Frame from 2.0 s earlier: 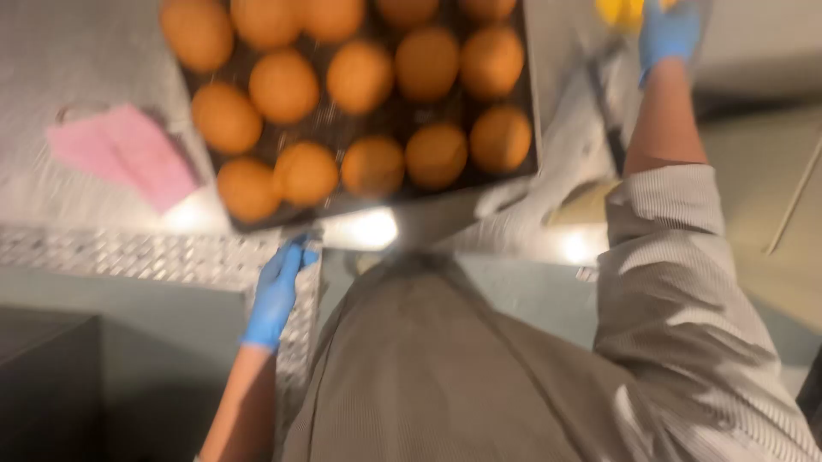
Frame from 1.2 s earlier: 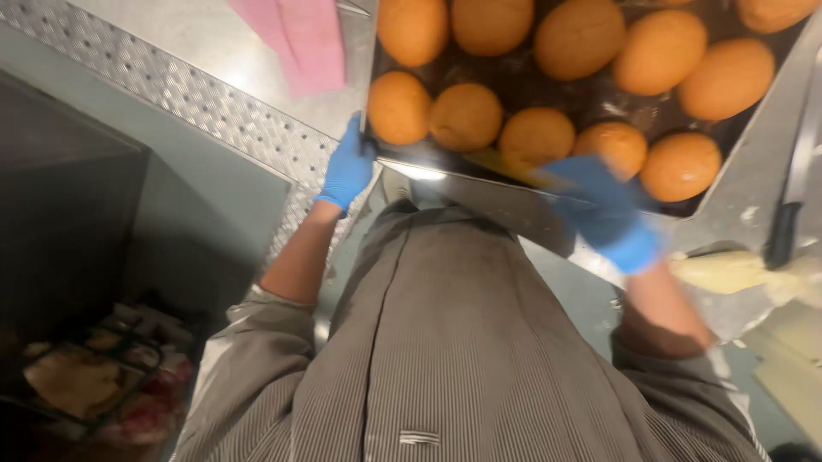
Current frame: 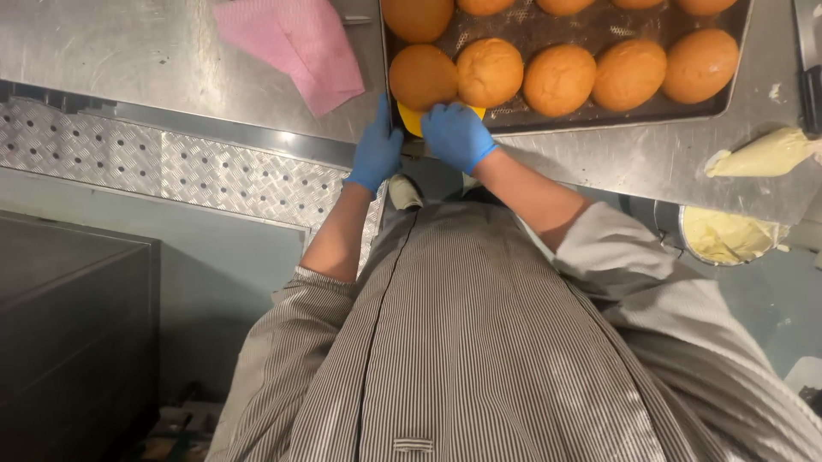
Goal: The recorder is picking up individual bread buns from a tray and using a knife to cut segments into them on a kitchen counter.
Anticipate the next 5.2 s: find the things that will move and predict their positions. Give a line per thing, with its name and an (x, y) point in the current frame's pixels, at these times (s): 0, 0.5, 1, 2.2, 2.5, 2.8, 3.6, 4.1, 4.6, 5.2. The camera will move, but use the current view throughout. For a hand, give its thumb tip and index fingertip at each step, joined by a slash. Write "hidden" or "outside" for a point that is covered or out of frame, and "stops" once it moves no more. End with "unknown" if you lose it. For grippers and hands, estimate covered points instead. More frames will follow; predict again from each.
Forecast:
yellow dough scraper: (434, 117) (489, 77) (579, 132) (624, 153) (616, 121) (731, 135) (744, 126) (746, 126) (705, 141) (765, 93)
dark baking tray: (563, 38) (558, 35) (564, 53) (568, 43) (567, 25) (575, 19) (573, 34) (563, 37) (552, 43) (540, 38)
round bread bun: (423, 77) (428, 69) (441, 99) stops
round bread bun: (489, 72) (492, 33) (518, 74) stops
round bread bun: (629, 73) (629, 73) (629, 73) (629, 73) (656, 85) (625, 116) stops
round bread bun: (700, 65) (700, 65) (700, 65) (700, 65) (700, 65) (700, 65) (700, 65) (700, 65) (690, 140) (648, 164)
left hand: (397, 132)/(382, 90) (395, 137)/(376, 93) (520, 150)/(525, 126) (524, 157)/(544, 141) (526, 169)/(550, 155) (533, 177)/(544, 156) (383, 94)/(370, 70) (377, 90)/(362, 68) (364, 82)/(363, 69) outside
right hand: (437, 126)/(441, 126) (481, 94)/(486, 92) (598, 149)/(601, 149) (629, 178)/(633, 174) (623, 145)/(629, 148) (745, 151)/(750, 166) (756, 124)/(751, 133) (754, 126)/(749, 139) (714, 140)/(707, 148) (780, 95)/(804, 104)

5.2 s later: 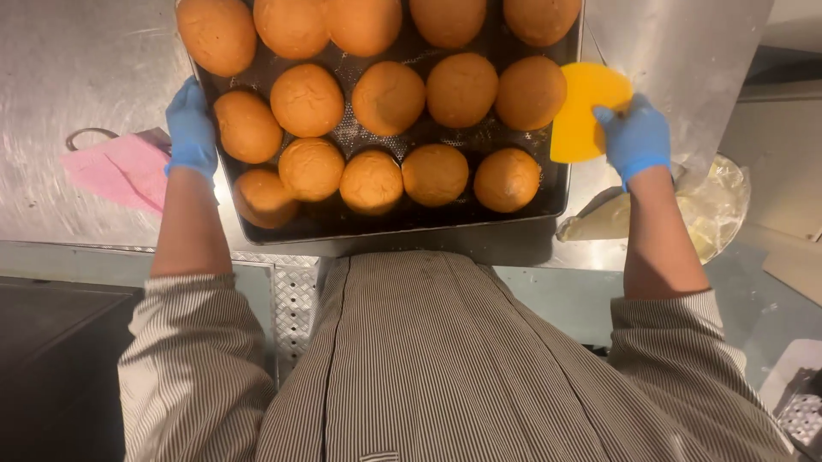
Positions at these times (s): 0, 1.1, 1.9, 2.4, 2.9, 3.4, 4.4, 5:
yellow dough scraper: (588, 110) (518, 41) (458, 89) (453, 140) (429, 78) (415, 89) (350, 71) (340, 99)
dark baking tray: (385, 96) (411, 107) (420, 123) (436, 128) (440, 125) (438, 119) (451, 111) (443, 108)
round bread bun: (307, 99) (307, 99) (307, 99) (307, 99) (307, 99) (307, 99) (333, 115) (340, 126)
round bread bun: (388, 96) (388, 96) (388, 96) (388, 96) (394, 118) (415, 123) (456, 139) (456, 139)
round bread bun: (461, 89) (461, 89) (462, 123) (487, 161) (511, 140) stops
left hand: (198, 87)/(208, 80) (213, 86)/(213, 73) (223, 94)/(221, 86) (236, 102)/(232, 93) (237, 102)/(232, 94) (238, 101)/(234, 95) (258, 106)/(254, 98) (254, 107)/(251, 98)
right hand: (597, 112)/(625, 114) (539, 29)/(549, 11) (476, 84)/(484, 71) (477, 121)/(475, 110) (445, 66)/(460, 60) (424, 78)/(431, 66) (357, 56)/(368, 41) (345, 85)/(354, 70)

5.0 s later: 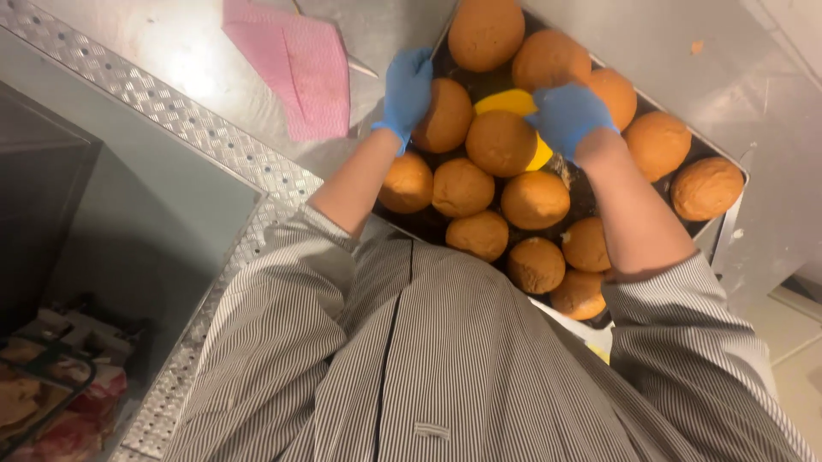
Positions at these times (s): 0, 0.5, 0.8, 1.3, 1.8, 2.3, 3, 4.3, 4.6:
yellow dough scraper: (516, 118) (472, 63) (466, 63) outside outside outside outside outside outside
dark baking tray: (552, 164) (550, 155) (557, 153) (606, 120) stops
round bread bun: (443, 115) (446, 111) (443, 118) (465, 68) stops
round bread bun: (501, 142) (570, 72) stops
round bread bun: (485, 33) (485, 33) (485, 33) outside outside (498, 13) outside stops
round bread bun: (551, 62) (551, 62) (551, 62) (600, 41) (604, 37) (595, 50) (609, 21) stops
round bread bun: (613, 98) (613, 98) (613, 98) (613, 98) (613, 98) (613, 98) (681, 89) (643, 66) (643, 66)
round bread bun: (656, 145) (656, 145) (656, 145) (656, 145) (656, 145) (656, 145) (656, 145) (760, 75) (706, 62)
left hand: (431, 60)/(432, 48) (426, 57)/(419, 33) (426, 57)/(427, 37) (596, 45)/outside (598, 66)/outside (592, 85)/(586, 26) (685, 111)/(730, 40) (709, 122)/(733, 61) (718, 118)/(741, 69)
right hand: (534, 113)/(550, 105) (496, 84)/(511, 72) (479, 103)/(486, 93) outside outside (554, 6)/outside (821, 5)/(818, 5) (781, 17)/(781, 19) (800, 36)/(803, 28)

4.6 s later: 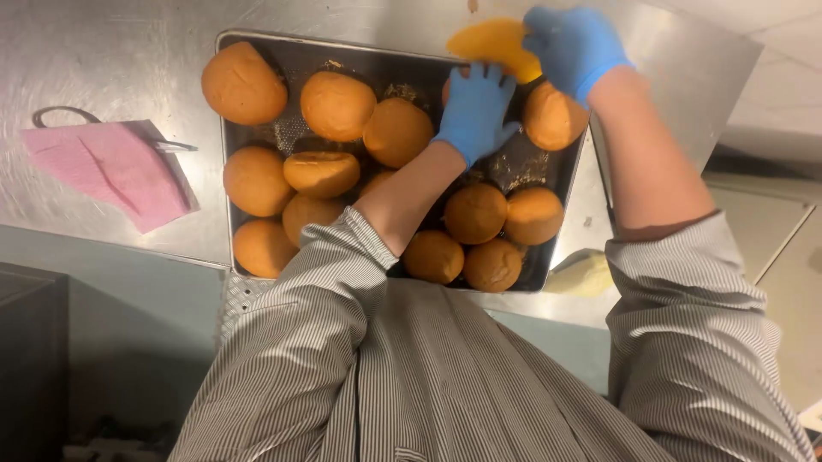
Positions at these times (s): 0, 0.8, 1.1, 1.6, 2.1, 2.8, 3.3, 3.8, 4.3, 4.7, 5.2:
yellow dough scraper: (495, 45) (500, 67) (565, 28) (545, 78) (566, 72) (568, 82) stops
black-handled bread knife: (604, 180) (604, 180) (604, 180) (604, 180) (604, 180) (604, 180) (604, 180) (604, 180) (609, 181) (695, 224) (412, 255)
round bread bun: (321, 172) (321, 172) (321, 172) (321, 172) (321, 172) (321, 172) (374, 157) (403, 144) (403, 144) (403, 144) hidden
round bread bun: (244, 85) (244, 85) (244, 85) (244, 85) (244, 85) (310, 84) (273, 102) (287, 217) (310, 274) (308, 273) (369, 311)
round bread bun: (338, 105) (338, 105) (338, 105) (338, 105) (338, 105) (353, 80) (398, 88) stops
round bread bun: (397, 131) (397, 131) (397, 131) (397, 131) (397, 131) (439, 91) (460, 115) stops
round bread bun: (465, 90) (467, 140) (484, 186) stops
round bread bun: (555, 115) (555, 115) (572, 115) (557, 138) (540, 164) stops
left hand: (511, 126)/(505, 78) (531, 158)/(526, 118) (580, 134)/(597, 80) (585, 124)/(596, 114) (537, 146)/(545, 127) (342, 103)/(291, 49) (262, 105)/(269, 73) (278, 230)/(308, 154) (265, 236)/(339, 191) (245, 255)/(315, 202) (337, 277)/(407, 230)
right hand: (531, 37)/(532, 27) (532, 56)/(532, 46) (603, 26)/(600, 15) (571, 63)/(563, 52) (604, 72)/(607, 61) (352, 118)/(329, 64) (358, 185)/(366, 136) (643, 196)/(652, 187) (619, 207)/(629, 204) (657, 288)/(653, 280) (446, 356)/(454, 338)

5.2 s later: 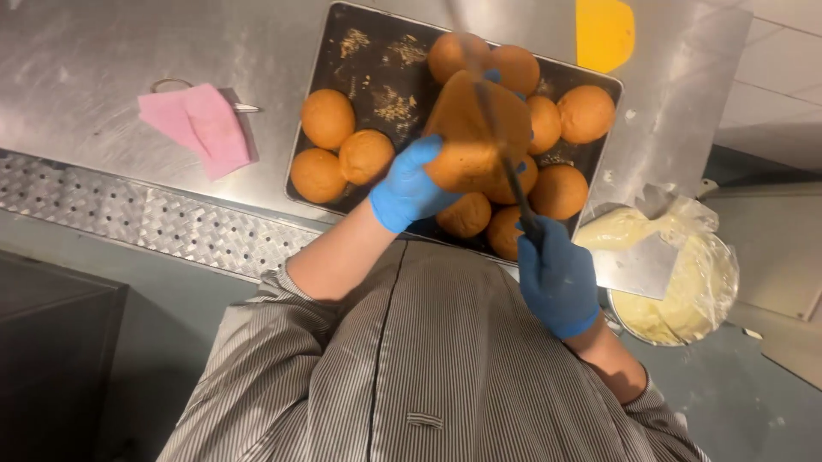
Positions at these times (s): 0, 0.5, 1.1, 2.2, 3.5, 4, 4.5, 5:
black-handled bread knife: (495, 135) (479, 138) (467, 132) (482, 142) (509, 177) (494, 134) (499, 130) (481, 124)
round bread bun: (475, 132) (472, 135) (477, 135) (461, 120) (442, 117) (484, 139) (491, 123) (473, 116)
left hand: (436, 138)/(489, 118) (438, 153)/(469, 147) (443, 159)/(481, 141) (408, 104)/(470, 85) (391, 100)/(455, 92) (443, 109)/(492, 101) (451, 120)/(489, 113) (421, 92)/(460, 68)
right hand: (522, 239)/(530, 219) (516, 258)/(526, 245) (502, 236)/(510, 223) (517, 248)/(529, 239) (553, 262)/(559, 249) (520, 246)/(529, 238) (518, 246)/(528, 241) (507, 234)/(515, 228)

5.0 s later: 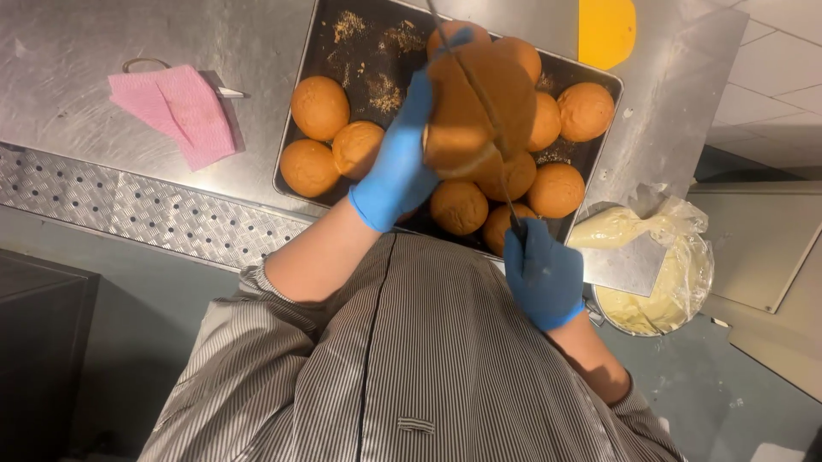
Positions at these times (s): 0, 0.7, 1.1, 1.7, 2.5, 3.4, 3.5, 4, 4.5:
black-handled bread knife: (485, 118) (566, 116) (636, 119) (604, 89) (539, 96) (608, 134) (661, 134) (593, 146) (515, 149)
round bread bun: hidden (492, 109) (492, 109) (521, 140) (522, 211) (529, 225) stops
round bread bun: (478, 109) (382, 33) (361, 25) stops
round bread bun: (456, 37) (456, 37) (456, 37) (550, 38) (462, 166) (470, 234) (481, 247) (571, 196) (554, 211)
round bread bun: (518, 59) (518, 59) (518, 59) (570, 69) (478, 145) (533, 160) (567, 171) (585, 179) (585, 179)
left hand: (427, 84)/(469, 59) (392, 41)/outside (478, 87)/(470, 18) (493, 59)/(484, 45) (412, 164)/(419, 141) (444, 223)/(459, 180) (440, 225)/(464, 193) (446, 113)/(502, 97) (460, 104)/(521, 100)
right hand: (509, 233)/(518, 227) (567, 217)/(556, 219) (592, 220)/(587, 223) (530, 144)/(553, 139) (515, 152)/(533, 153) (554, 157)/(574, 161) (587, 164)/(605, 170) (573, 248)/(568, 231) (525, 266)/(535, 255)

